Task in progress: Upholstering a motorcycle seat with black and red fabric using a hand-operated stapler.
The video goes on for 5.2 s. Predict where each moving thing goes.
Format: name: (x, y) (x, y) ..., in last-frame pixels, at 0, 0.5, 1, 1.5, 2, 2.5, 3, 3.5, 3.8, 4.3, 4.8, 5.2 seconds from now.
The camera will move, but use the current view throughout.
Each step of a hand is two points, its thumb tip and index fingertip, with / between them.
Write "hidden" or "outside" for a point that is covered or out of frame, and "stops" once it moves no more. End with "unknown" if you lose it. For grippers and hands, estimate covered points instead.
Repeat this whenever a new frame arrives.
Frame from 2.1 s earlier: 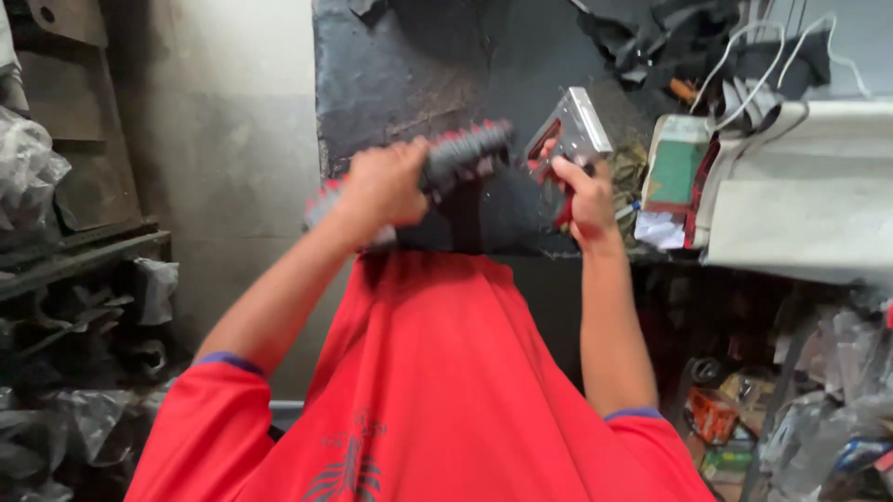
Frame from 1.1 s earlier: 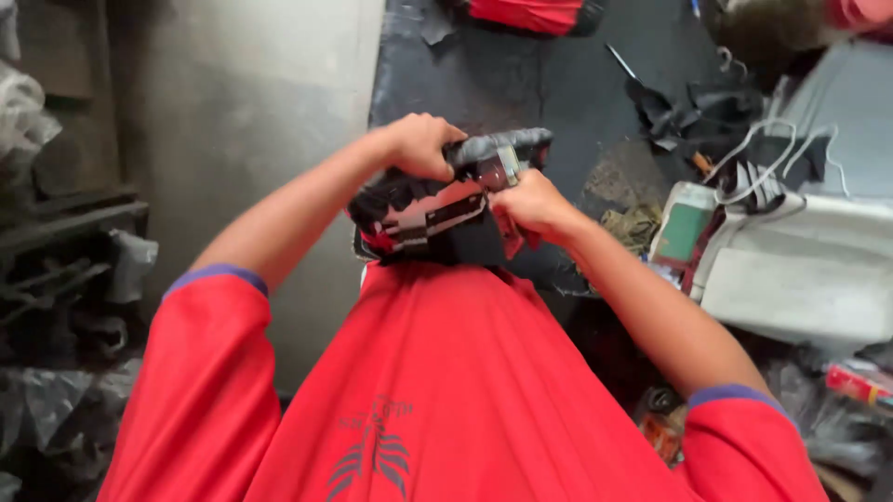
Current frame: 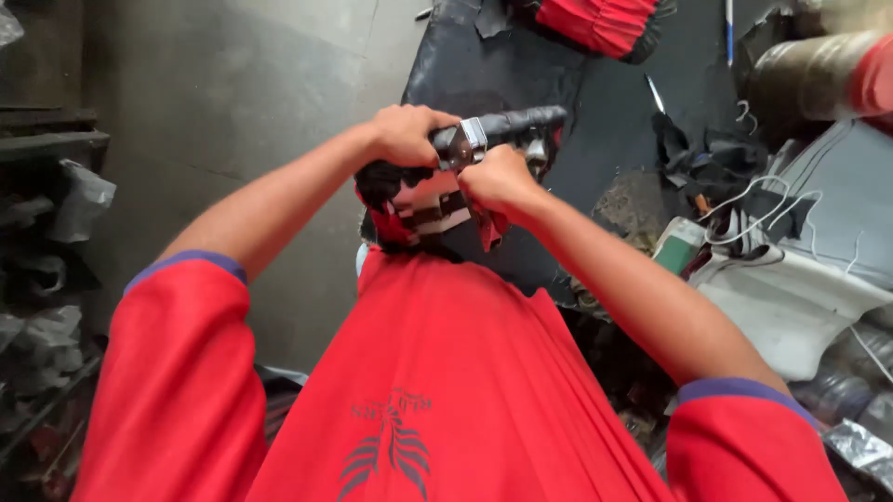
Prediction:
black and red motorcycle seat with white base: (449, 181) (465, 181) (461, 181) (446, 190) (462, 164) (479, 184) (487, 198) (493, 198) (490, 194) (488, 200) (481, 202) (473, 200)
silver staple gun: (472, 165) (478, 231) (467, 227) (457, 220) (577, 262) (597, 232) stops
left hand: (428, 155)/(461, 117) (415, 214)/(444, 147) (418, 218)/(442, 153) (404, 191)/(426, 153) (437, 170)/(425, 150) (487, 256)/(483, 257) (515, 257)/(511, 256) (505, 257)/(500, 256) (515, 260)/(513, 258) (522, 253)/(517, 255) (525, 263)/(525, 265) (521, 257)/(519, 259)
right hand: (468, 165)/(471, 178) (486, 259)/(475, 244) (463, 244)/(459, 247) (443, 216)/(461, 224) (565, 286)/(579, 276) (536, 272)/(538, 270) (531, 257)/(542, 251) (536, 251)/(539, 247) (535, 250)/(539, 247) (559, 257)/(555, 253) (598, 260)/(593, 261) (550, 276)/(552, 270)

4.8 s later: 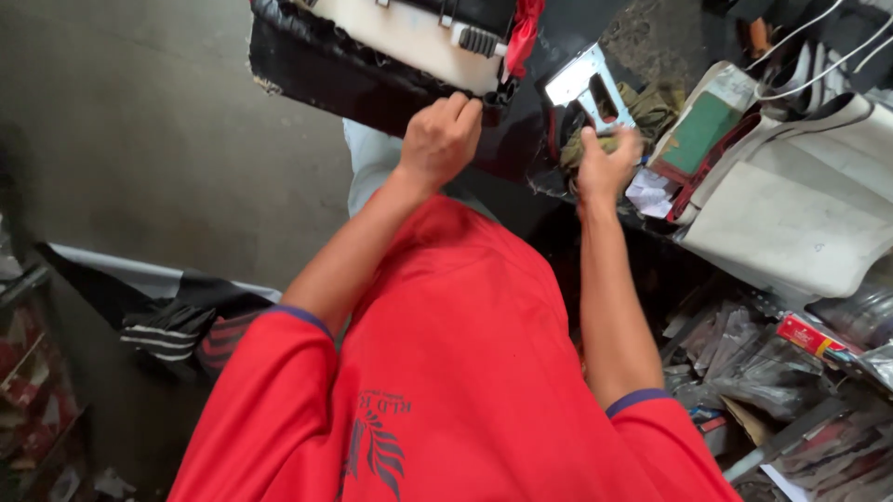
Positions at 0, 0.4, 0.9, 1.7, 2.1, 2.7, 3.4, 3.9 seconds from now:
black and red motorcycle seat with white base: (412, 25) (405, 30) (402, 18) outside outside outside (407, 5) outside
left hand: (475, 117)/(473, 120) (472, 114)/(468, 116) (391, 93)/(351, 54) (506, 108)/(434, 6) (476, 106)/(422, 14) (498, 118)/(432, 8) (510, 103)/(491, 21) (501, 89)/(492, 39)
right hand: (588, 131)/(581, 133) (518, 150)/(522, 142) (486, 118)/(490, 124) (530, 110)/(532, 105) (499, 91)/(500, 94) (508, 87)/(528, 79) (514, 100)/(529, 111) (508, 83)/(517, 95)

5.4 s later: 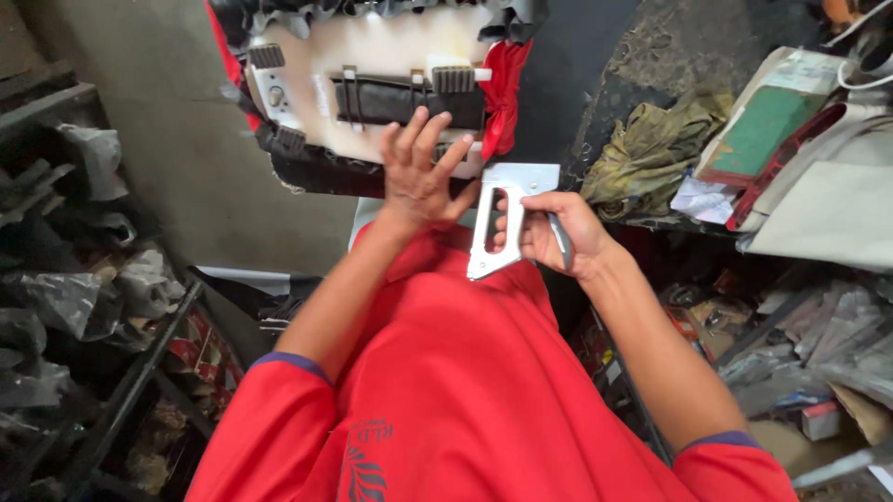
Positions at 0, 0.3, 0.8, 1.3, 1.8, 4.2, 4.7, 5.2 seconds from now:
black and red motorcycle seat with white base: (380, 86) (375, 82) (382, 101) (382, 91) (386, 100) hidden (431, 142) (359, 106)
silver staple gun: (511, 212) (504, 214) (500, 218) (511, 249) (485, 239) hidden (543, 194) (475, 369)
left hand: (475, 172)/(463, 131) (457, 180)/(461, 139) (456, 183)/(453, 168) (458, 173)/(444, 144) (459, 201)/(452, 148) unknown
right hand: (529, 199)/(501, 202) (520, 191)/(496, 199) (498, 205)/(494, 216) (534, 243)/(503, 238) (509, 233)/(486, 228) (512, 218)/(506, 200) (487, 253)/(496, 232) (468, 365)/(472, 374)

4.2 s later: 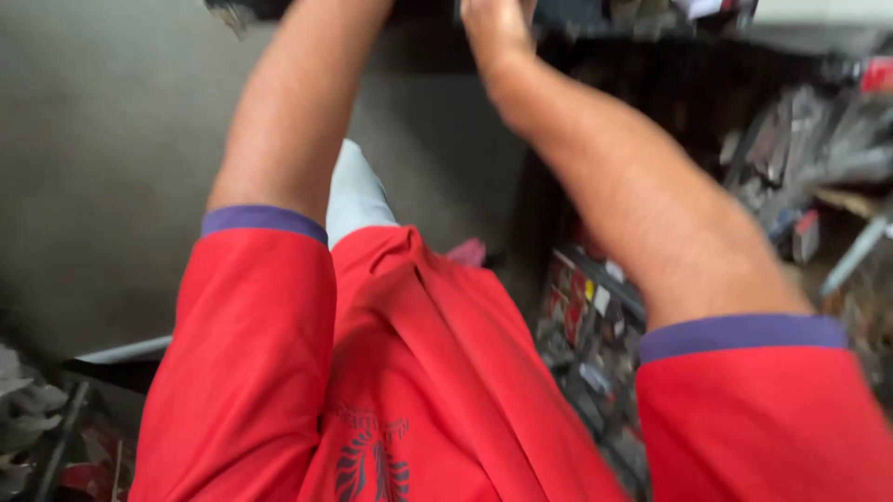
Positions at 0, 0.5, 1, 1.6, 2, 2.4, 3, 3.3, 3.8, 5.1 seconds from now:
silver staple gun: hidden outside (497, 313) outside outside stops
right hand: (533, 29)/(518, 11) (541, 37)/outside (489, 310)/(496, 322) (614, 14)/outside outside outside outside outside outside outside

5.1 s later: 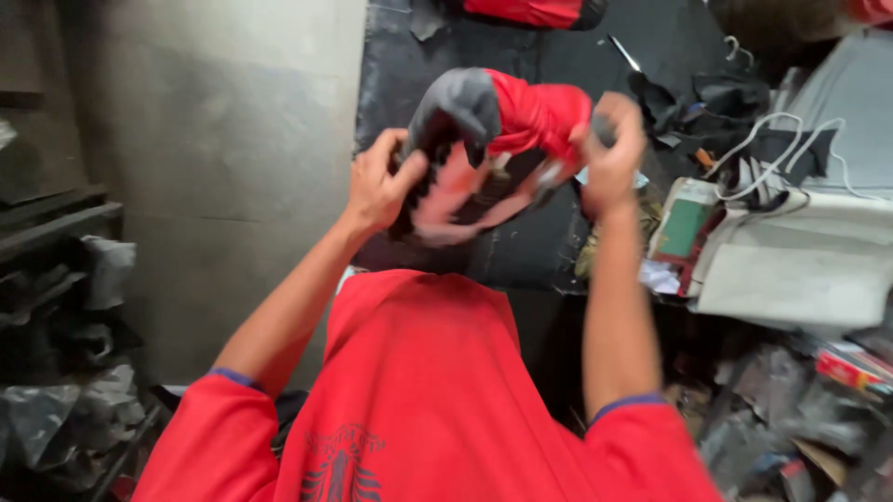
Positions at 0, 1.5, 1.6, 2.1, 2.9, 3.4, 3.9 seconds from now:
black and red motorcycle seat with white base: (486, 156) (492, 197) (495, 200) (478, 203) (484, 181) (496, 178) (495, 175)
left hand: (432, 170)/(418, 149) (417, 251)/(425, 245) (417, 255)/(425, 248) (419, 254)/(432, 246) (436, 252)/(441, 243) (432, 247)/(453, 253) (434, 255)/(446, 250)
right hand: (568, 140)/(588, 119) (435, 266)/(447, 264) (439, 273)/(445, 266) (434, 273)/(442, 274) (442, 259)/(446, 265) (448, 253)/(457, 261) (432, 256)/(424, 261)

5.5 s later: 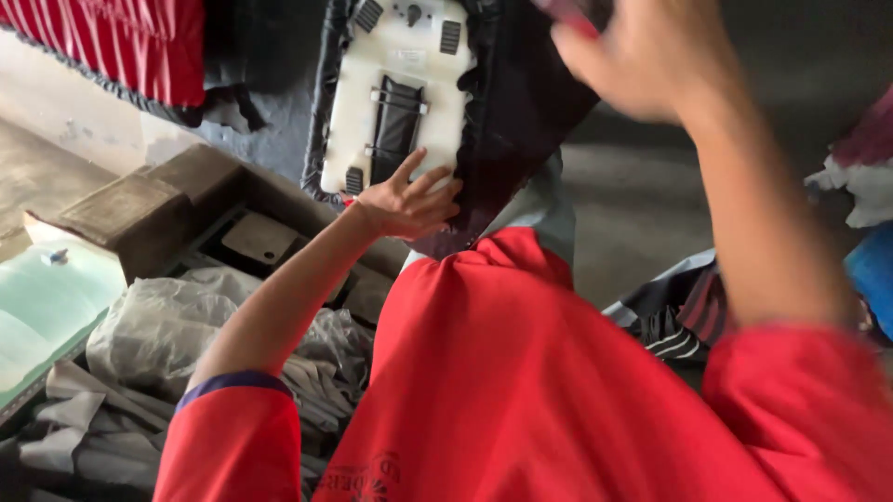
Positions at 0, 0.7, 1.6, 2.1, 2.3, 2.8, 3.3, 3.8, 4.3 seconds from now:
black and red motorcycle seat with white base: (399, 100) (399, 110) (400, 103) (389, 139) (380, 148) (382, 128) (397, 113) (388, 134) (377, 150)
silver staple gun: hidden (466, 269) (454, 263) (481, 274) (425, 273) (421, 269) (429, 259) (449, 261) (456, 262)
left hand: (446, 226)/(452, 208) (448, 227)/(452, 204) (432, 216)/(451, 145) (426, 223)/(454, 136) (424, 221)/(448, 134) (433, 210)/(452, 130) (431, 193)/(454, 137) (444, 197)/(464, 141) (440, 194)/(458, 125)

